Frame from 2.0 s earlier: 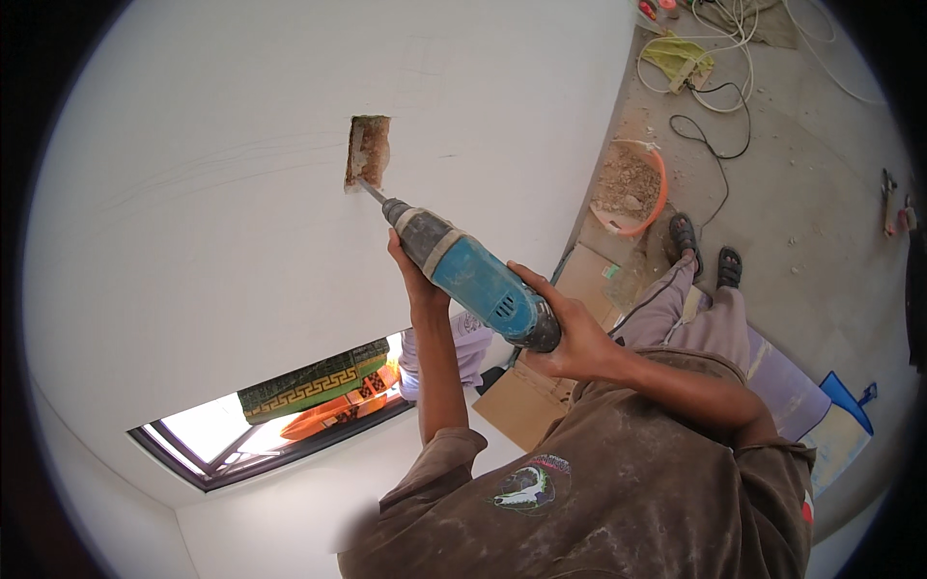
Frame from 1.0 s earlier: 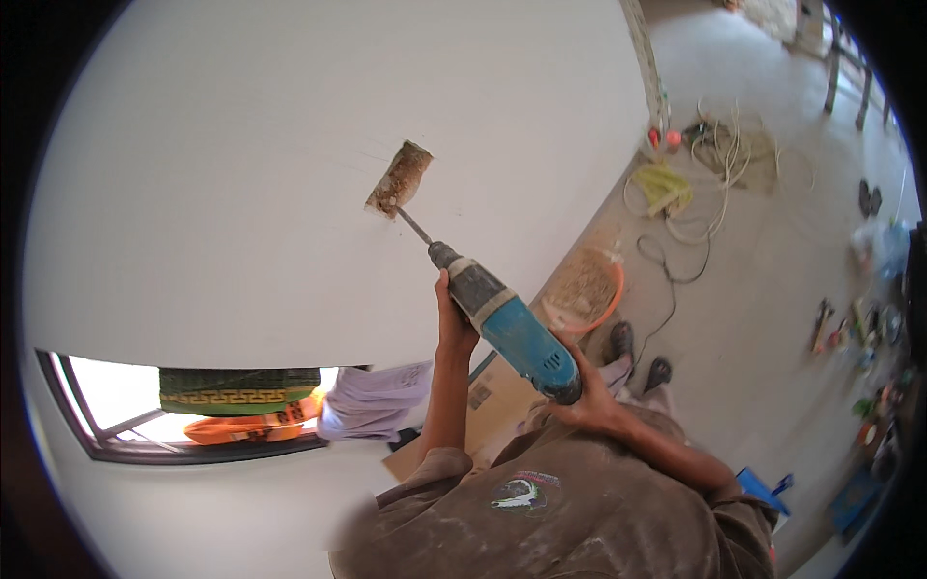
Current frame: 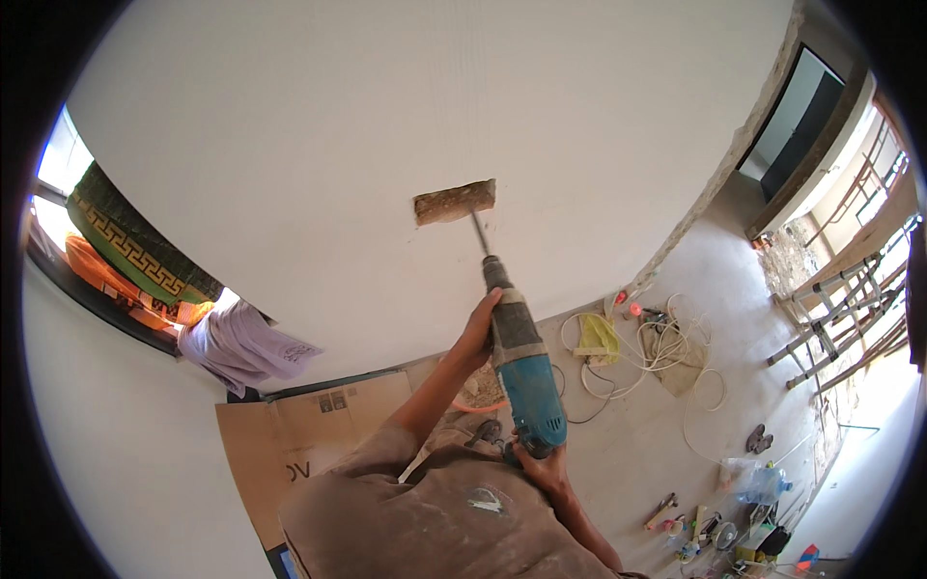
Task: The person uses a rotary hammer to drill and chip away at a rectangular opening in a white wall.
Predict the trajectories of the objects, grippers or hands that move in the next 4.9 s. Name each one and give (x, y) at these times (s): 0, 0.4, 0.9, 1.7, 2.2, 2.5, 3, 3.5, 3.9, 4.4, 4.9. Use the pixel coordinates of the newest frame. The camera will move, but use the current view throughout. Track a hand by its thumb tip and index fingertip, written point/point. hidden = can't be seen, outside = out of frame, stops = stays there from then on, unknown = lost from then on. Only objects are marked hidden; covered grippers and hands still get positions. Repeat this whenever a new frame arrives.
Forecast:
blue and black rotary hammer: (520, 353) (537, 338) (524, 360) (531, 355) (511, 345) (536, 343) (502, 350) (538, 373) (551, 399) (525, 377) (544, 405)
left hand: (496, 289)/(513, 301) (512, 278)/(531, 293) (492, 297)/(515, 309) (493, 295)/(516, 305) (467, 285)/(496, 294) (507, 284)/(528, 293) (463, 292)/(489, 300) (503, 314)/(527, 323) (516, 347)/(537, 353) (509, 348)/(531, 352) (517, 369)/(536, 369)
right hand: (515, 446)/(544, 404) (534, 432)/(564, 392) (532, 451)/(564, 399) (539, 449)/(560, 403) (531, 434)/(551, 381) (540, 436)/(562, 395) (525, 433)/(545, 385) (552, 471)/(576, 411) (556, 453)/(568, 390) (549, 430)/(549, 365) (558, 443)/(551, 389)

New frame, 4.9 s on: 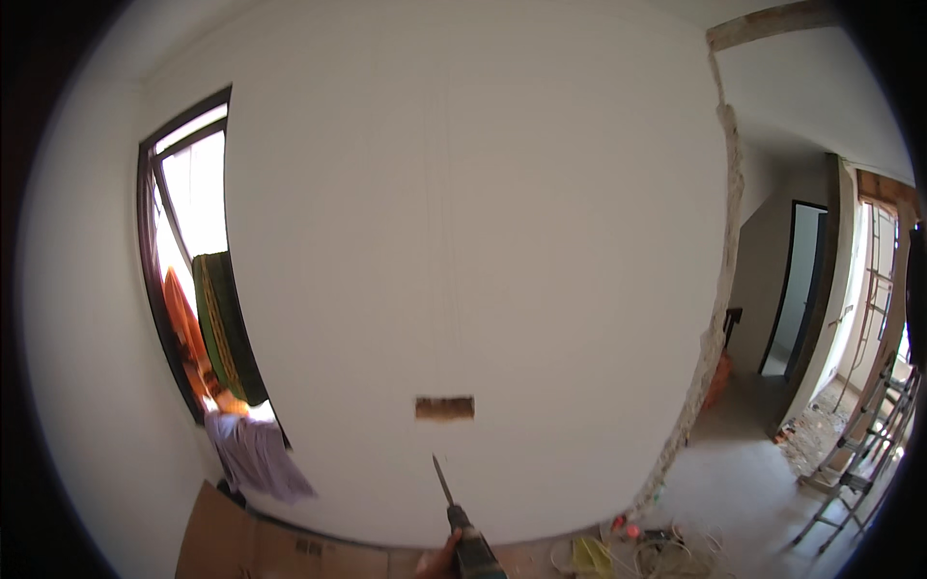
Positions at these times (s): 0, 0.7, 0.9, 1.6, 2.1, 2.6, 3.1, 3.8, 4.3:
blue and black rotary hammer: (475, 557) (489, 561) (490, 536) (497, 509) (497, 507) (499, 508) (501, 512) (495, 512) (490, 521)
left hand: (460, 525)/(480, 534) (470, 514)/(495, 527) (471, 489)/(496, 501) (474, 460)/(498, 472) (475, 458)/(498, 471) (479, 458)/(500, 471) (484, 460)/(500, 472) (475, 464)/(495, 477) (471, 470)/(491, 483)
right hand: outside/(485, 548) outside outside/(527, 574) outside/(532, 541) outside/(532, 541) outside/(532, 541) outside/(521, 556) outside/(527, 550) outside/(522, 563)

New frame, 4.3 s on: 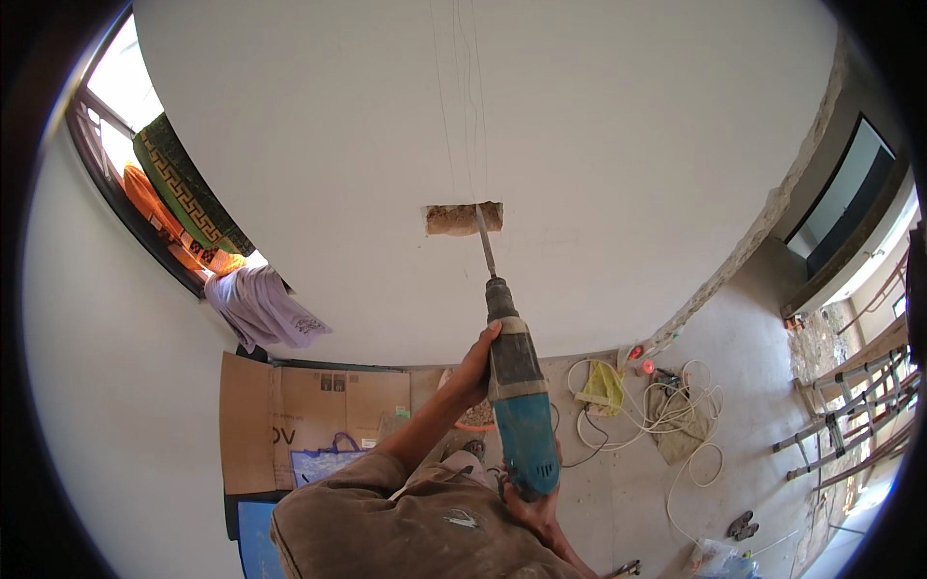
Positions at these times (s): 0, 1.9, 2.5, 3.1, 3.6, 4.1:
blue and black rotary hammer: (519, 388) (532, 383) (523, 360) (516, 374) (531, 354) (534, 389)
left hand: (496, 321)/(520, 335) (506, 304)/(535, 323) (497, 288)/(528, 306) (489, 299)/(521, 317) (501, 281)/(528, 299) (506, 309)/(535, 326)
right hand: (507, 485)/(550, 438) (518, 490)/(570, 438) (513, 472)/(559, 413) (504, 487)/(558, 428) (528, 463)/(573, 402) (523, 499)/(570, 442)

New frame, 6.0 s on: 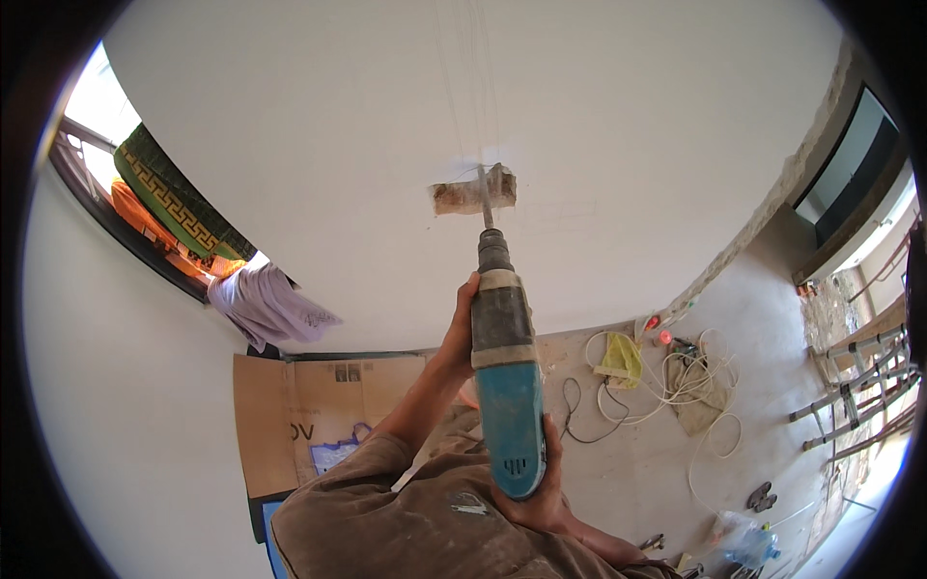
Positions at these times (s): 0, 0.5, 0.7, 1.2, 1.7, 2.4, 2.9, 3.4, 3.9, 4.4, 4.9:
blue and black rotary hammer: (505, 358) (514, 335) (523, 359) (547, 365) (543, 335) (554, 355) (540, 322) (555, 365) (552, 363) (529, 333) (532, 376)
left hand: (469, 270)/(518, 292) (480, 259)/(520, 279) (491, 275)/(529, 294) (512, 278)/(549, 295) (509, 255)/(546, 275) (514, 271)/(552, 289) (502, 241)/(540, 260) (520, 277)/(557, 296) (516, 271)/(553, 291) (497, 258)/(533, 277) (496, 289)/(535, 307)
right hand: (497, 481)/(552, 416) (507, 453)/(558, 391) (517, 472)/(566, 412) (533, 488)/(588, 422) (539, 458)/(589, 390) (554, 483)/(603, 414) (537, 452)/(590, 375) (547, 488)/(599, 418) (540, 486)/(594, 420) (522, 451)/(572, 390) (519, 500)/(574, 437)

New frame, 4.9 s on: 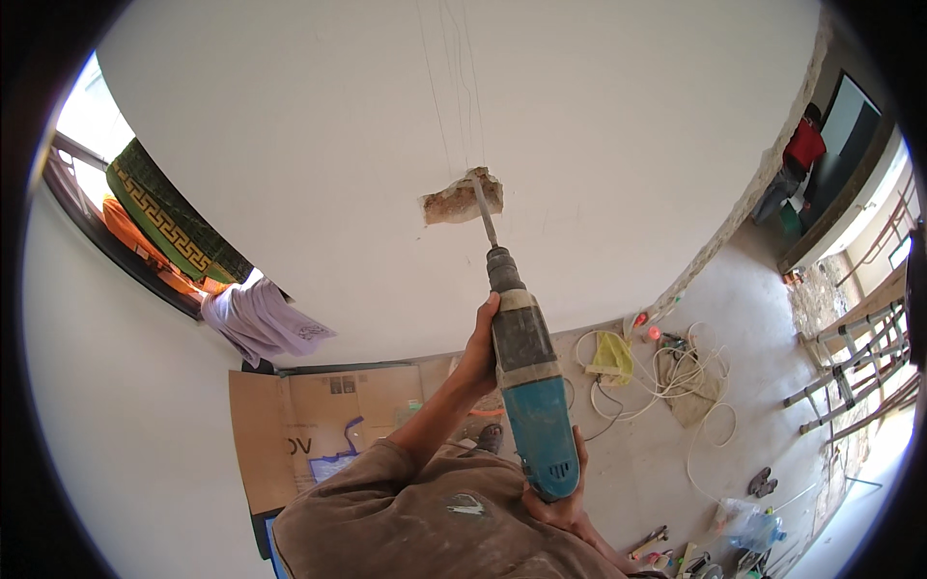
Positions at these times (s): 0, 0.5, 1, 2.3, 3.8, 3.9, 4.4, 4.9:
blue and black rotary hammer: (530, 373) (527, 369) (532, 350) (546, 327) (526, 322) (532, 329) (556, 350) (572, 335)
left hand: (492, 293)/(529, 308) (490, 287)/(526, 302) (495, 273)/(529, 288) (507, 246)/(543, 264) (485, 241)/(525, 258) (487, 250)/(527, 268) (510, 265)/(550, 279) (517, 253)/(550, 264)
right hand: (525, 494)/(573, 430) (525, 481)/(552, 427) (533, 468)/(574, 406) (548, 453)/(592, 384) (540, 448)/(584, 370) (546, 461)/(588, 382) (560, 477)/(606, 406) (575, 480)/(617, 402)

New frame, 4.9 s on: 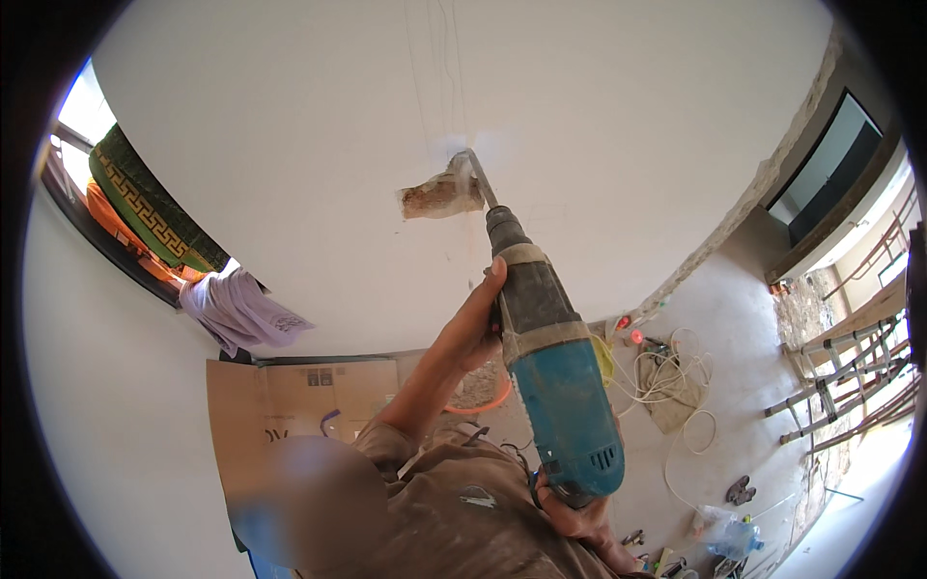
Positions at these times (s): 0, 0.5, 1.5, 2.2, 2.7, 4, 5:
blue and black rotary hammer: (549, 345) (543, 319) (476, 369) (490, 378) (485, 360) (519, 367) (518, 347)
left hand: (494, 254)/(530, 267) (496, 235)/(528, 248) (441, 270)/(487, 291) (453, 283)/(499, 298) (443, 259)/(492, 278) (469, 264)/(520, 280) (474, 252)/(518, 270)
right hand: (546, 495)/(594, 416) (548, 460)/(582, 380) (475, 497)/(525, 435) (484, 506)/(535, 441) (477, 507)/(537, 432) (514, 508)/(575, 435) (518, 490)/(572, 415)

